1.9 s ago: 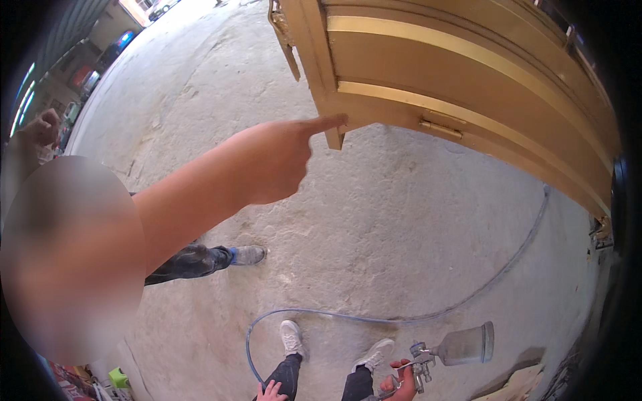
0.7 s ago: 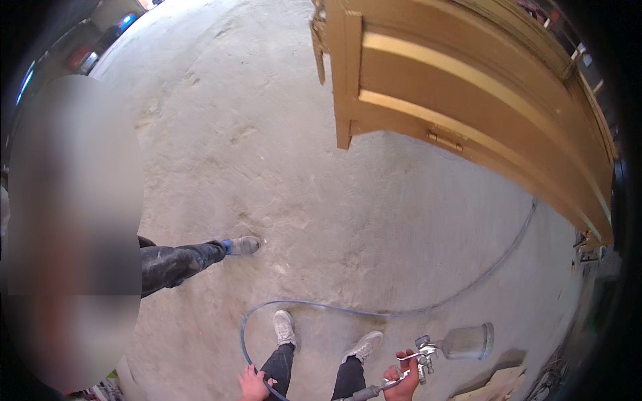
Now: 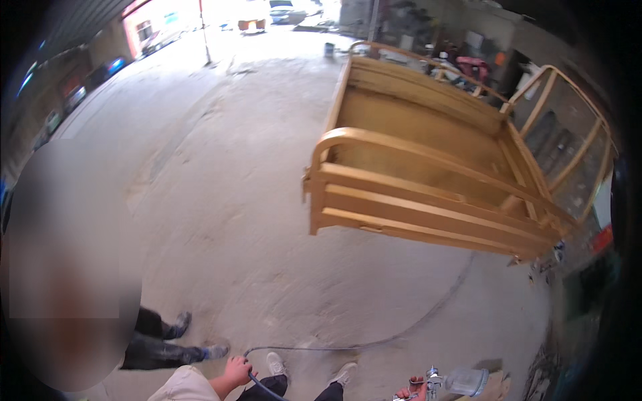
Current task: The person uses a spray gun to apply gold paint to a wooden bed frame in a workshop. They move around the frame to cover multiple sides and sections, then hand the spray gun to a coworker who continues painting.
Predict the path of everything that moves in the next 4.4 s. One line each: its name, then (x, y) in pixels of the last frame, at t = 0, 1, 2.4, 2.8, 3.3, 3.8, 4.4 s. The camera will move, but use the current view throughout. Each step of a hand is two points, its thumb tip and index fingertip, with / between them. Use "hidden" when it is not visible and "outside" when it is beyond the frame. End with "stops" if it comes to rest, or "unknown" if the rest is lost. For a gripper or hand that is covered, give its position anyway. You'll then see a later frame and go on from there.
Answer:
metal spray gun with paint cup: (446, 383) outside (497, 326) (455, 321) (437, 252) (420, 238) (464, 340)
long dark air hose: (326, 349) (407, 358) (388, 333) (344, 318) (318, 297) (318, 298) (342, 323)
left hand: (257, 375)/(250, 371) (361, 343)/(356, 340) (380, 361)/(381, 355) (331, 359)/(335, 351) (312, 347)/(309, 340) (313, 343)/(307, 341) (275, 367)/(268, 367)
right hand: (423, 381)/(420, 379) outside (479, 339)/(474, 337) (431, 328)/(424, 328) (409, 260)/(407, 262) (394, 251)/(390, 252) (447, 340)/(441, 336)

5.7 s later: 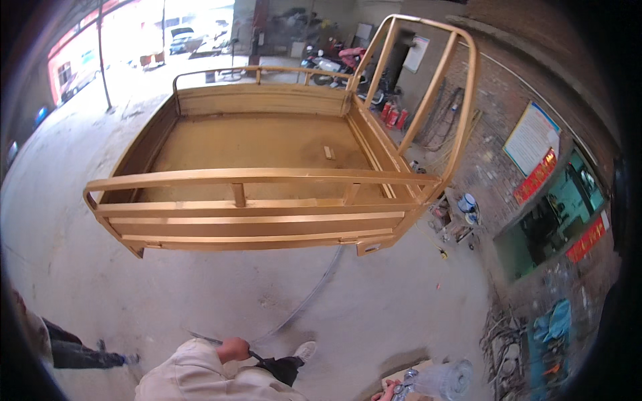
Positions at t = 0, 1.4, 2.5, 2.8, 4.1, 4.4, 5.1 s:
metal spray gun with paint cup: (423, 382) (515, 265) (494, 216) (491, 216) (492, 220) (492, 221) (488, 227)
long dark air hose: (276, 328) (332, 321) (331, 339) (333, 341) (339, 329) (338, 329) (332, 318)
left hand: (249, 357)/(244, 352) (381, 335)/(373, 336) (393, 346)/(388, 350) (394, 353)/(389, 356) (392, 348)/(388, 351) (393, 348)/(387, 352) (383, 356)/(376, 360)
right hand: (392, 382)/(387, 378) (503, 273)/(496, 275) (485, 233)/(479, 233) (483, 232)/(476, 232) (484, 237)/(477, 237) stops

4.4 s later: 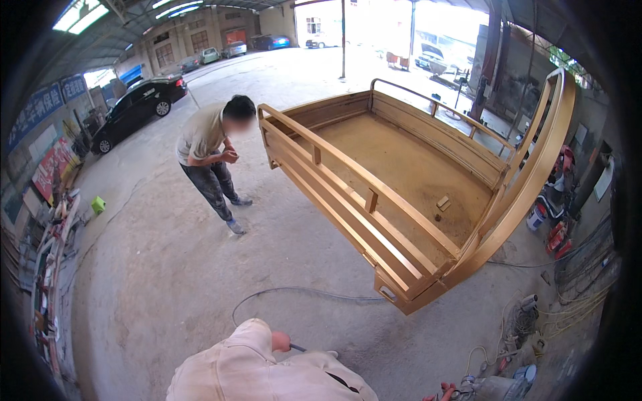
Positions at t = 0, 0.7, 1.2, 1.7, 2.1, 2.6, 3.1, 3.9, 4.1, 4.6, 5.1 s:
metal spray gun with paint cup: (483, 388) (469, 388) (463, 381) (459, 375) (486, 364) (470, 380) (466, 387) (517, 300) (518, 273) (490, 197) (405, 241)
long dark air hose: (286, 289) (299, 288) (308, 291) (298, 291) (279, 290) (292, 290) (309, 293) (291, 281) (296, 283) (382, 386) (382, 274)
left hand: (286, 350)/(282, 348) (279, 349)/(275, 346) (277, 349)/(273, 346) (274, 346)/(271, 344) (294, 358)/(292, 356) (289, 355)/(289, 350) (273, 354)/(273, 347) (267, 333)/(265, 329) (271, 329)/(270, 327) (264, 325)/(265, 320) (391, 317)/(410, 339)
right hand: (450, 389)/(449, 384) (446, 384)/(444, 380) (440, 382)/(438, 378) (436, 378)/(432, 375) (450, 368)/(444, 365) (440, 382)/(437, 377) (442, 391)/(427, 377) (483, 320)/(474, 324) (486, 297)/(480, 305) (472, 219)/(471, 232) (418, 283)/(436, 276)

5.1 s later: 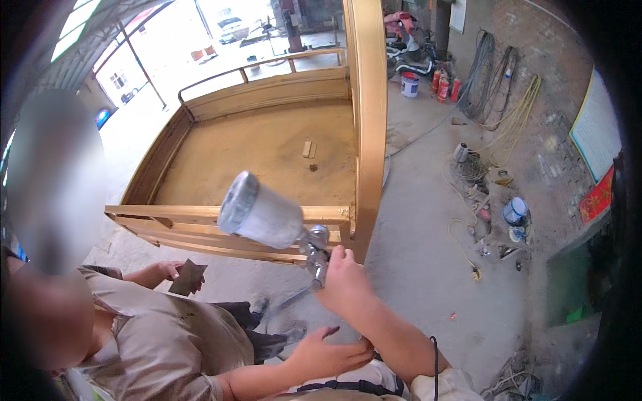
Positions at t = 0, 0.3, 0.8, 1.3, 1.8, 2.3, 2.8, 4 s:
metal spray gun with paint cup: (293, 233) (296, 237) (308, 226) (262, 261) (175, 289) stops
long dark air hose: (286, 303) (291, 295) (285, 295) (252, 323) (292, 362) (269, 355) (274, 378) (298, 373)
left hand: (331, 329)/(367, 333) (352, 328)/(388, 336) (380, 324)/(394, 333) (323, 327)/(307, 313) (262, 329)/(257, 323) (300, 388)/(299, 388) (320, 389)/(316, 387) (330, 398)/(323, 395)
right hand: (325, 283)/(339, 260) (338, 281)/(351, 256) (334, 271)/(352, 253) (273, 313)/(277, 282) (279, 341)/(277, 320) (406, 348)/(411, 348) (417, 338)/(420, 337) (420, 354)/(422, 353)

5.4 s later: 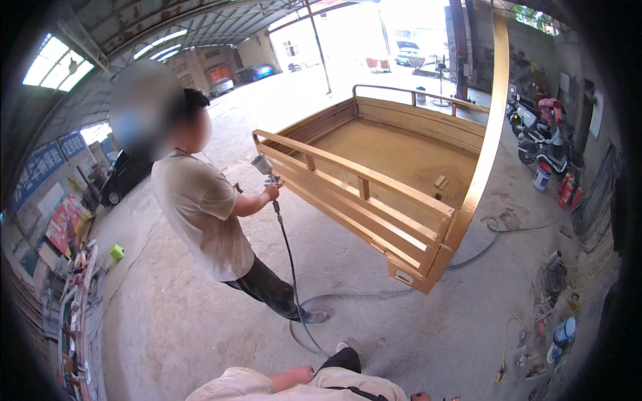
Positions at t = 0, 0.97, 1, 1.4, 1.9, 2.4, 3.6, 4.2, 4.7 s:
metal spray gun with paint cup: (268, 173) (268, 173) (268, 173) (268, 173) (302, 287) (322, 287) (492, 310) (467, 212) (465, 191)
long dark air hose: (304, 323) (299, 329) (299, 330) (302, 347) (296, 344) (298, 353) (317, 288) (314, 258) (311, 261)
left hand: (315, 376)/(312, 371) (312, 380)/(308, 376) (311, 378)/(307, 373) (296, 315)/(270, 300) (304, 298)/(303, 290) (325, 306)/(327, 299) (424, 339)/(428, 315) (405, 355)/(421, 359) (376, 369)/(393, 379)
right hand: (411, 394)/(411, 396) (408, 393)/(409, 395) (408, 393)/(409, 395) (410, 396)/(412, 398) (414, 392)/(415, 394) (411, 380)/(415, 378) (456, 321)/(459, 312) (438, 227)/(447, 224) (447, 219)/(455, 227)

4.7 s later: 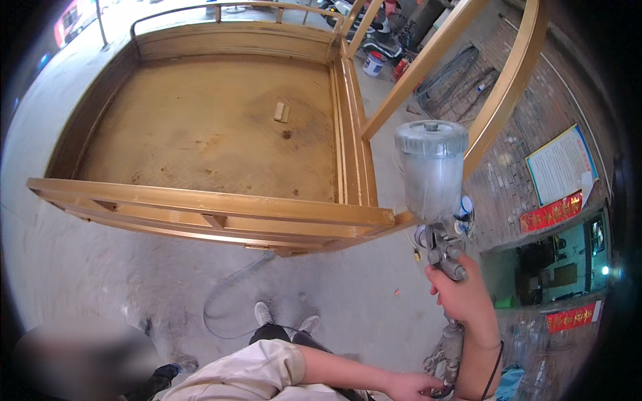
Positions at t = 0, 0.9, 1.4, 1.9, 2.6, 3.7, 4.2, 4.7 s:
metal spray gun with paint cup: (435, 213) (423, 208) (419, 208) (471, 240) (552, 338) (543, 265) (539, 225) (487, 202)
long dark air hose: (211, 326) (213, 327) (213, 332) (219, 337) (356, 346) (269, 305) (305, 309) (328, 332)
left hand: outside/(438, 393) (415, 400)/(419, 389) (417, 397)/(422, 384) (402, 396)/(409, 384) (321, 344)/(318, 338) (380, 310)/(365, 319) (404, 281)/(395, 287) (393, 318)/(388, 320)
right hand: (432, 272)/(434, 268) (416, 260)/(417, 262) (412, 265)/(417, 264) (440, 290)/(443, 279) (518, 326)/(520, 316) (515, 274)/(517, 270) (518, 239)/(515, 237) (487, 219)/(480, 215)

